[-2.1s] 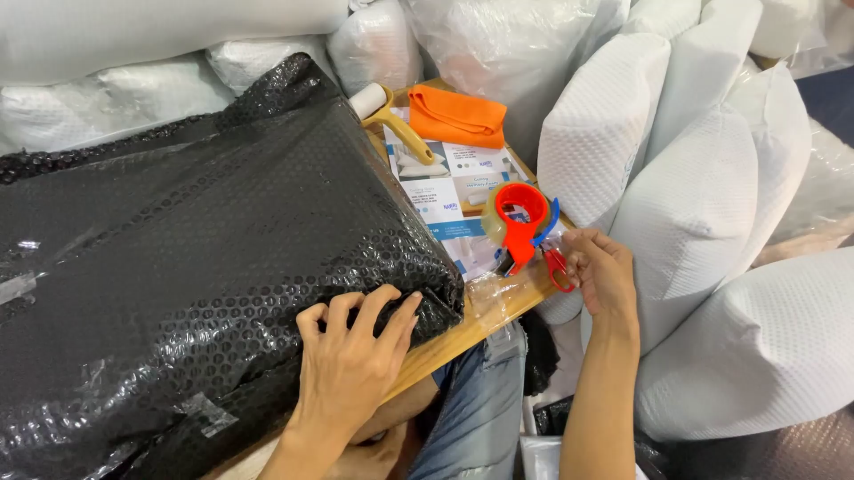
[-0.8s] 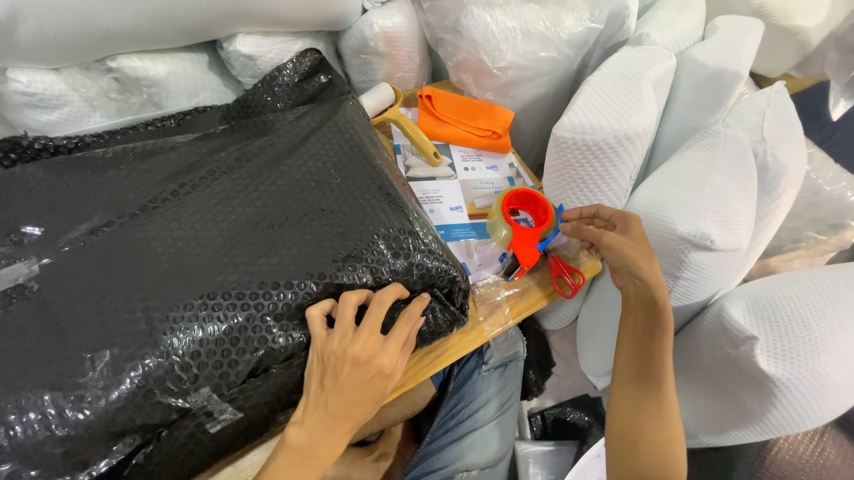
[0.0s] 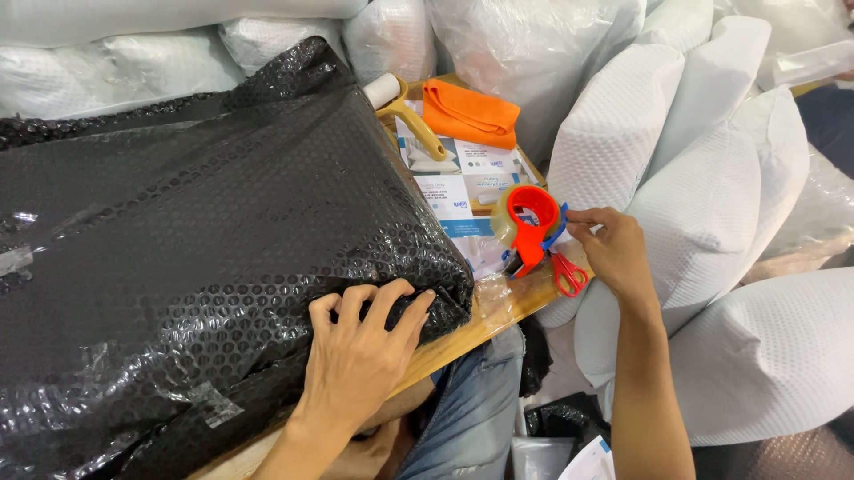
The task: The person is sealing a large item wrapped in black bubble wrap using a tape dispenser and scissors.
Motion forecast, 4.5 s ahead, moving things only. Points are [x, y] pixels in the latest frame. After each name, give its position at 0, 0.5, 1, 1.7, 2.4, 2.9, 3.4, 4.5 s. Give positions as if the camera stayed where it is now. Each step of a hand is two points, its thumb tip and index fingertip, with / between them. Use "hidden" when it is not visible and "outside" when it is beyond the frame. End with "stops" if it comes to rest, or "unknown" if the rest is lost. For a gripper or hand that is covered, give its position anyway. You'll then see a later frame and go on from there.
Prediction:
short piece of clear tape: [564, 233] [563, 232] [570, 232] [572, 233] [571, 234] [574, 235] [573, 241] [464, 313]
right hand: [574, 231]/[569, 219] [578, 233]/[567, 217] [586, 230]/[589, 215] [588, 223]/[599, 212] [595, 221]/[614, 211] [602, 217]/[624, 213] [593, 232]/[626, 227] [469, 321]/[498, 307]

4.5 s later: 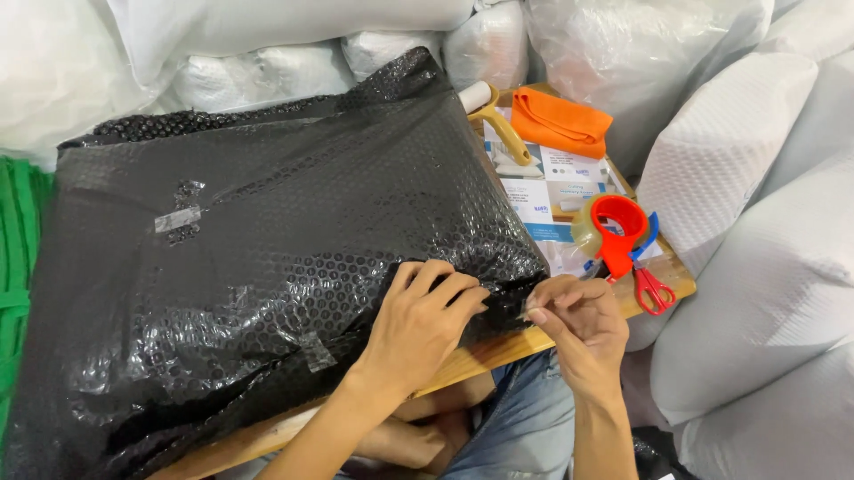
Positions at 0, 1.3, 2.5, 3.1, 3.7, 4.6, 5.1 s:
short piece of clear tape: [531, 308] [495, 282] [493, 271] [497, 275] [502, 277] [504, 277] [499, 264]
left hand: [478, 305]/[484, 292] [481, 269]/[475, 276] [467, 245]/[467, 263] [489, 280]/[479, 267] [511, 274]/[492, 260] [510, 276]/[484, 242] [471, 379]/[470, 364]
right hand: [535, 317]/[567, 306] [510, 284]/[535, 278] [495, 274]/[532, 270] [493, 286]/[540, 246] [498, 285]/[520, 250] [495, 318]/[524, 269] [615, 296]/[634, 284]

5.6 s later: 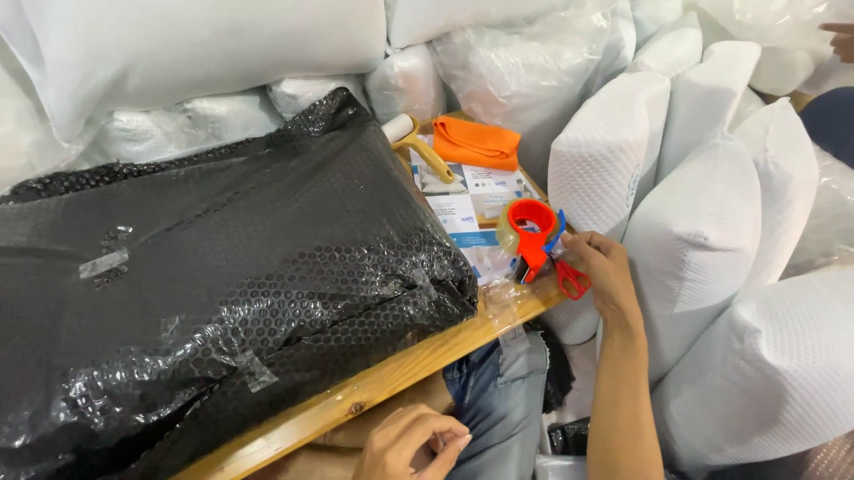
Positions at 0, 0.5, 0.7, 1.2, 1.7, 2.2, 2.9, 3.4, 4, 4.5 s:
short piece of clear tape: [559, 244] [555, 243] [556, 233] [552, 225] hidden hidden [220, 407] [128, 394] [144, 456] [154, 416]
left hand: [459, 440]/[458, 441] [446, 422]/[447, 426] [442, 425]/[445, 428] [425, 416]/[434, 409] [333, 376]/[302, 308] [220, 432]/[163, 404] [222, 439]/[206, 438] [133, 454]/[60, 449] [97, 433]/[76, 425] [112, 399]/[86, 407]
right hand: [571, 239]/[568, 247] [563, 239]/[566, 229] [561, 236]/[562, 227] [559, 225]/[568, 231] [455, 340]/[437, 334] [260, 413]/[237, 394] [241, 435]/[193, 389] [150, 394]/[144, 382] [173, 449]/[142, 452] [179, 414]/[166, 412]

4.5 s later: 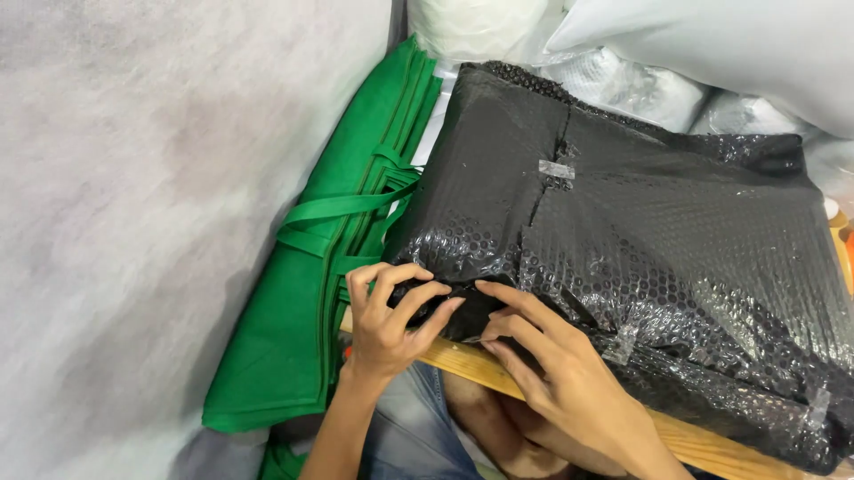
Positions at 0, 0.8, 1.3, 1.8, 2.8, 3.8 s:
short piece of clear tape: [478, 339] [484, 304] [491, 316] [493, 310] stops
left hand: [454, 296]/[445, 289] [459, 291]/[471, 279] [470, 302]/[472, 290] [476, 303]/[478, 296] [478, 304]/[480, 297] [483, 300]/[482, 295]
right hand: [496, 357]/[490, 346] [498, 309]/[507, 304] [505, 319]/[505, 320] [508, 308]/[514, 310] [508, 316]/[516, 305] [503, 308]/[515, 260]

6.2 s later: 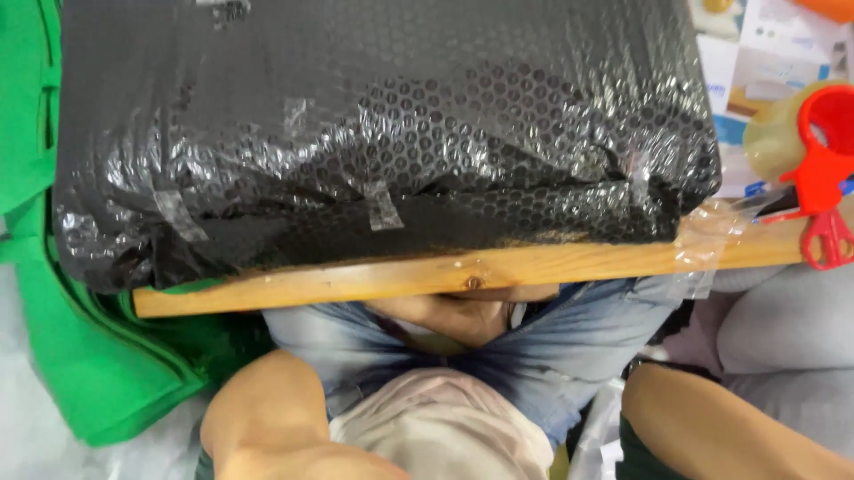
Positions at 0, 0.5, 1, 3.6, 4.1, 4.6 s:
large black bubble-wrapped package: [380, 87] [380, 87] [380, 87] outside [558, 86] [522, 147]

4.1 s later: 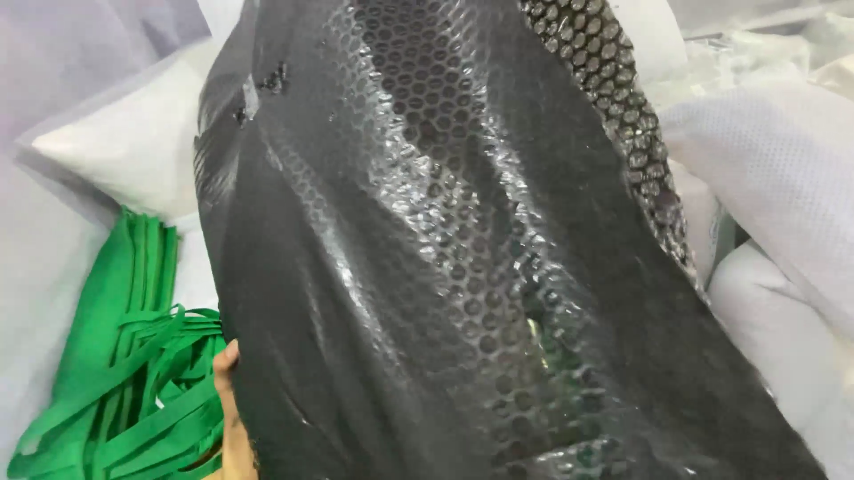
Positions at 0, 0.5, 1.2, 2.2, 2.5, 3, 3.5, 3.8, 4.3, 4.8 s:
large black bubble-wrapped package: [460, 253] [451, 297] [385, 290] [346, 315] [333, 327] [284, 302] [303, 289] stops
left hand: [263, 397]/[283, 372] [284, 333]/[294, 307] outside/[184, 454] [102, 242]/[134, 238] [156, 236]/[156, 269] outside/[306, 477] [561, 476]/[558, 471] [602, 393]/[599, 383] [599, 392]/[603, 393] [598, 395]/[601, 394]

